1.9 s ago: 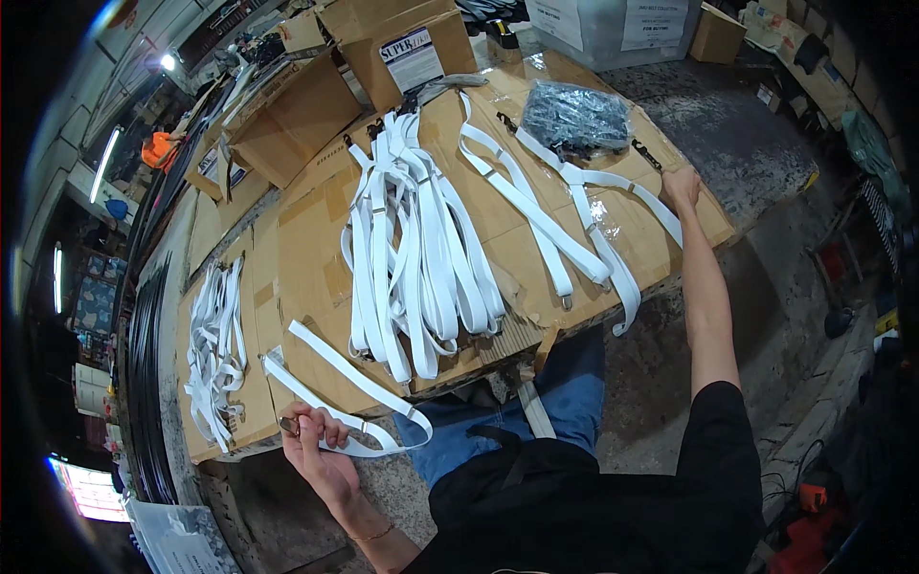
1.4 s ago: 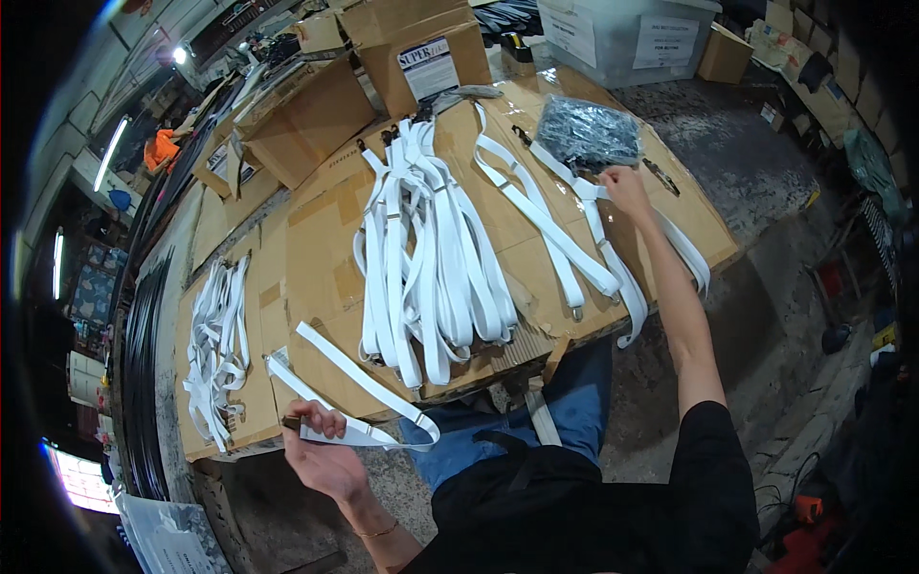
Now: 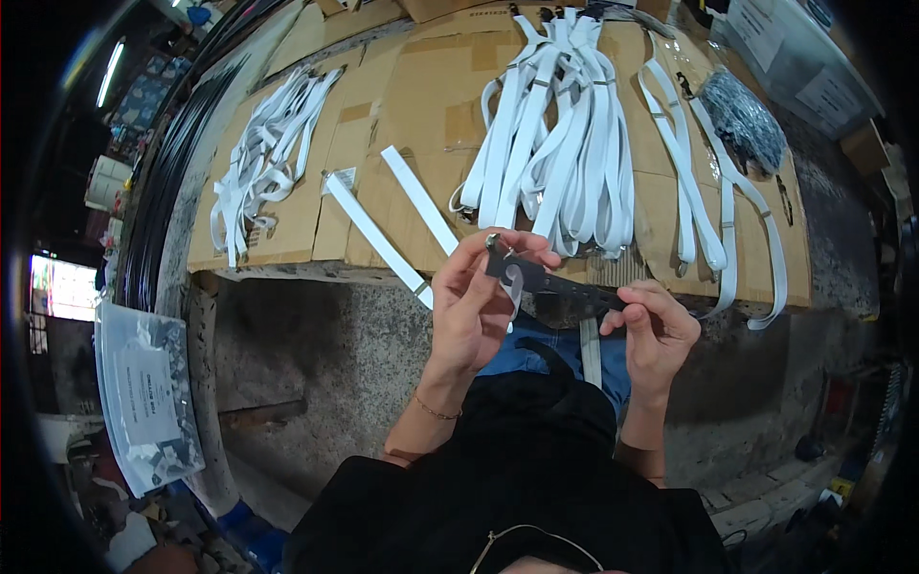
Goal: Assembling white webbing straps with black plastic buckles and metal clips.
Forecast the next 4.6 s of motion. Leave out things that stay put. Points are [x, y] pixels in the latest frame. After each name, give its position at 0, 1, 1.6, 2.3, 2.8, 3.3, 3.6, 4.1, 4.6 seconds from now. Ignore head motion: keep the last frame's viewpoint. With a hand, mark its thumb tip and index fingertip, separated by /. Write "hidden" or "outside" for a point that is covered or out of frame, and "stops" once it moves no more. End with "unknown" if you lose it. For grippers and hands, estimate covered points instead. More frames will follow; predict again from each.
white suspender strap with metal clips: [434, 298] [436, 311] [445, 318] [455, 328] [463, 340] [467, 333] [467, 334] [474, 337] [474, 325]
black plastic hanger tab: [553, 284] [500, 294] [510, 284] [541, 288] [588, 304] [596, 313] stops
left hand: [491, 263]/[516, 233] [521, 322]/[538, 282] [521, 296]/[554, 285] [555, 339]/[573, 334] [572, 331]/[565, 310] [571, 339]/[558, 330] [574, 342]/[561, 332] [575, 337]/[573, 316] [585, 330]/[585, 313]
right hand: [629, 305]/[625, 291] [569, 338]/[587, 298] [583, 314]/[529, 213] [579, 332]/[547, 238] [575, 322]/[589, 286] [576, 343]/[595, 304] [578, 341]/[600, 305] [580, 340]/[614, 306] [591, 333]/[628, 315]

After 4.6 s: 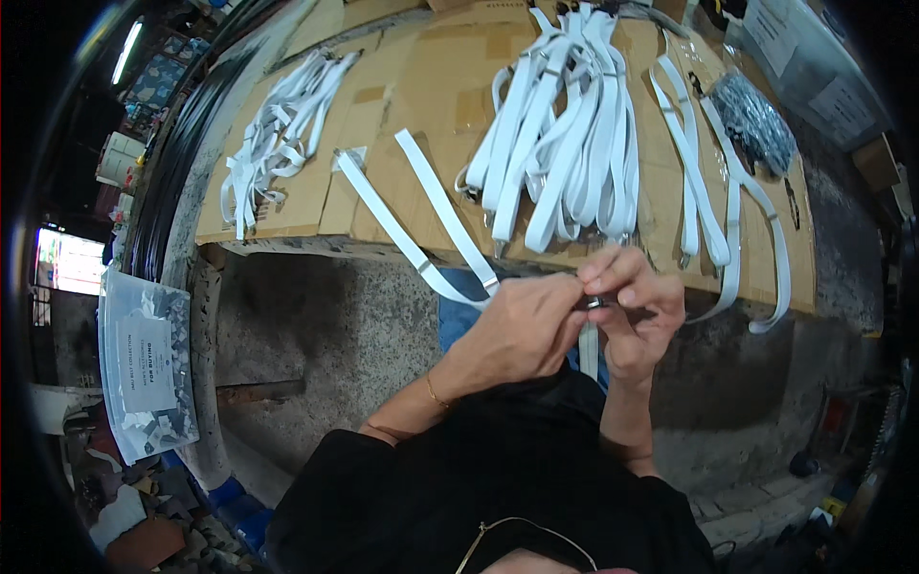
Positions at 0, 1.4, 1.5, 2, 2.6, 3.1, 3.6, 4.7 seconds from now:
white suspender strap with metal clips: [475, 303] [490, 319] [485, 311] [495, 324] [499, 337] [487, 333] [480, 325] [496, 323]
black plastic hanger tab: [597, 301] [628, 307] [631, 307] [634, 333] [636, 365] [633, 330] [639, 295] [630, 287]
left hand: [584, 318]/[585, 300] [577, 318]/[592, 294] [573, 325]/[592, 296] [584, 342]/[597, 298] [584, 364]/[600, 326] [592, 337]/[611, 312] [588, 318]/[607, 301] [592, 317]/[588, 286]
right hand: [588, 317]/[625, 301] [599, 312]/[639, 306] [597, 316]/[636, 284] [600, 331]/[612, 300] [588, 347]/[621, 336] [607, 338]/[624, 325] [630, 302]/[633, 290] [609, 311]/[608, 282]

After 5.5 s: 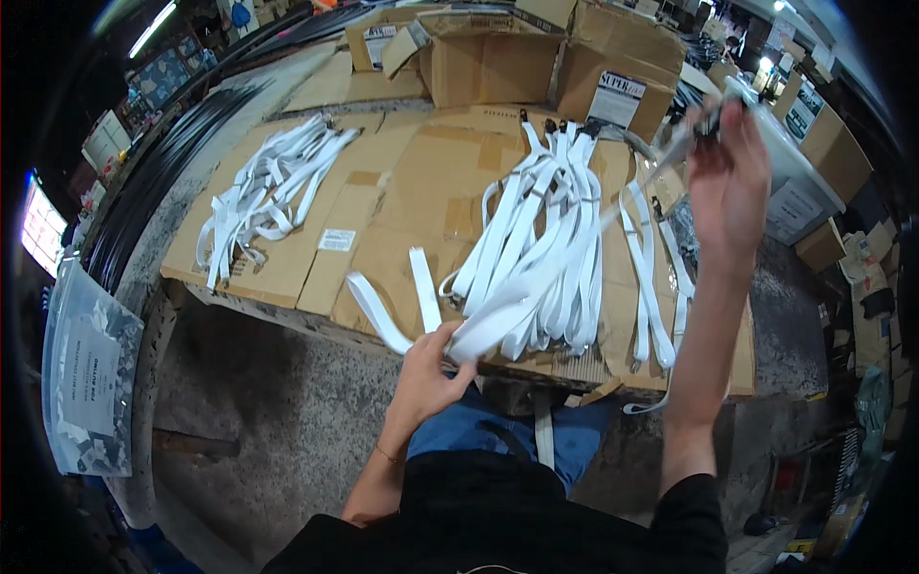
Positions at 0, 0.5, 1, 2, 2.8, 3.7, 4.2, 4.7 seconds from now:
white suspender strap with metal clips: [517, 294] [580, 84] [533, 230] hidden hidden hidden hidden hidden
black plastic hanger tab: [733, 301] [733, 301] [733, 301] [732, 309] [726, 311] hidden hidden [738, 341]
white suspender strap with black tab: [684, 284] [684, 284] [684, 284] [676, 297] [669, 273] [663, 245] stops
left hand: [461, 365]/[454, 324] [454, 365]/[471, 361] [456, 416]/[454, 422] [676, 313]/[685, 294] [682, 240]/[693, 226] [700, 249]/[699, 244] [538, 234]/[535, 228] [260, 254]/[246, 270]
right hand: [738, 113]/[723, 98] outside [601, 197]/[603, 186] [738, 331]/[736, 331] [728, 325]/[730, 322] [711, 265]/[712, 264] [719, 288]/[720, 281] [733, 354]/[729, 357]

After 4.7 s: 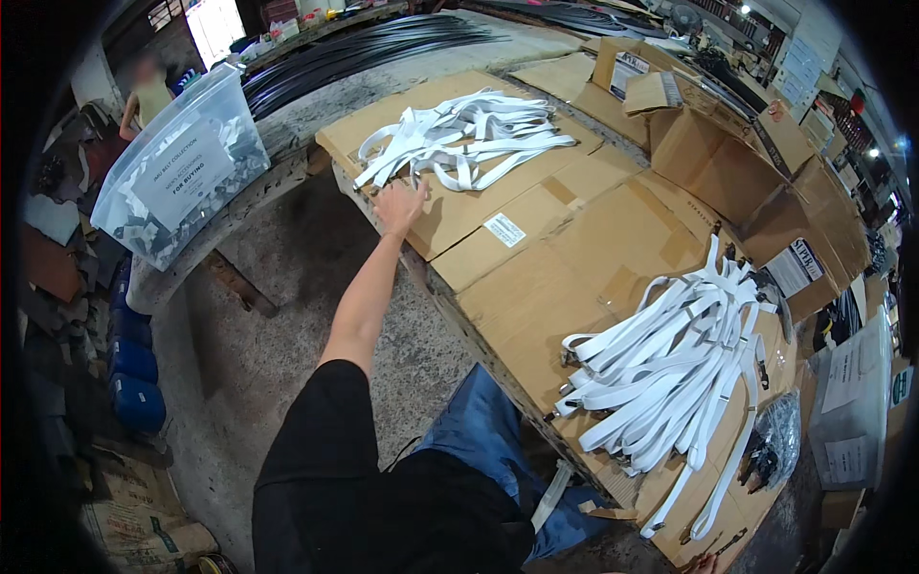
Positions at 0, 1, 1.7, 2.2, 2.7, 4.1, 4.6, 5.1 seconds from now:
black plastic hanger tab: [729, 542] [715, 547] [715, 552] [703, 513] [609, 450] [620, 451] [621, 473] [620, 489]
white suspender strap with metal clips: [459, 161] [502, 239] [513, 238] [496, 264] [572, 305] [539, 385] [537, 407] [547, 427]
left hand: [422, 186]/[399, 190] [482, 224]/[473, 215] [532, 175]/[513, 169] [470, 212]/[483, 218] [555, 378]/[567, 356] [572, 405]/[599, 411] [581, 435]/[570, 464] [594, 444]/[583, 476]
right hand: [717, 550]/[713, 550] [695, 559]/[696, 557] [693, 561]/[693, 564] [692, 542]/[694, 533] [618, 474]/[629, 456] [586, 466]/[599, 456] [534, 505]/[620, 421] [532, 487]/[650, 413]

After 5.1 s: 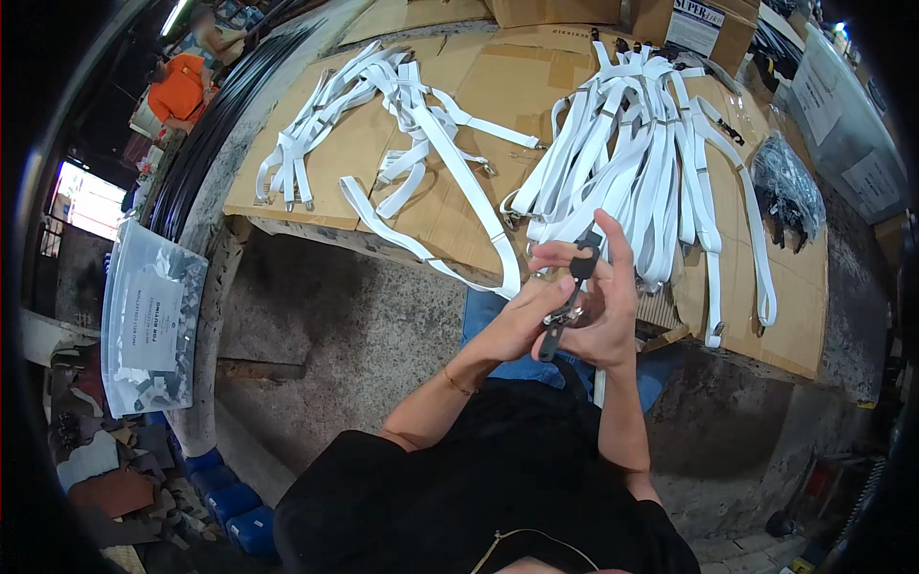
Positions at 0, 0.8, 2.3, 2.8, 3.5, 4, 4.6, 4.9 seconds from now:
black plastic hanger tab: [570, 294] [589, 261] [615, 291] [608, 280] [629, 296] [631, 311] [621, 316] [620, 311]
white suspender strap with metal clips: [510, 288] [497, 297] [484, 312] [486, 314] [493, 315] [496, 309] [493, 314] [495, 306]
left hand: [561, 276]/[581, 315] [571, 290]/[570, 323] [585, 304]/[585, 319] [583, 303]/[595, 297] [599, 321]/[595, 312] [598, 328]/[605, 302] [595, 337]/[606, 308] [585, 323]/[595, 296]
right hand: [526, 352]/[593, 211] [577, 326]/[559, 256] [606, 307]/[607, 285] [604, 297]/[600, 274] [613, 301]/[617, 291] [618, 314]/[628, 300] [616, 320]/[624, 311] [601, 317]/[611, 291]

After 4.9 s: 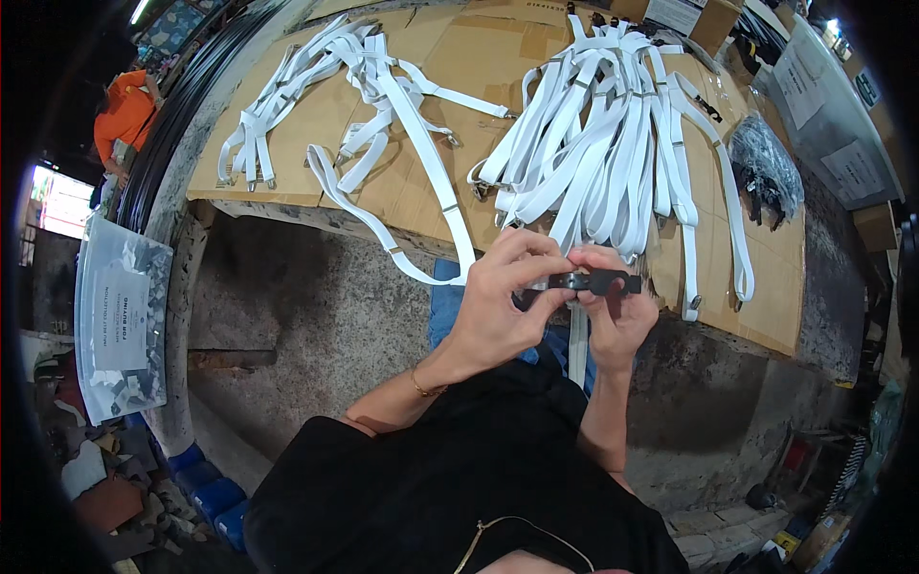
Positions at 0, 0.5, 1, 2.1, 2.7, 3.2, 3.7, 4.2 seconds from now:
black plastic hanger tab: [597, 281] [604, 281] [592, 262] [614, 249] [626, 241] stops
white suspender strap with metal clips: [464, 278] [467, 274] [465, 282] [464, 256] stops
left hand: [560, 295]/[570, 266] [566, 297]/[581, 269] [566, 285]/[580, 263] [557, 260]/[552, 280] [573, 274]/[573, 231] [578, 274]/[580, 234] [569, 259]/[573, 219] [571, 253]/[577, 221]
right hand: [577, 289]/[587, 260] [592, 286]/[613, 254] [581, 270]/[598, 245] [574, 266]/[581, 242] [603, 267]/[605, 229] [598, 260]/[605, 233] [599, 254]/[608, 230] [603, 248]/[624, 237]

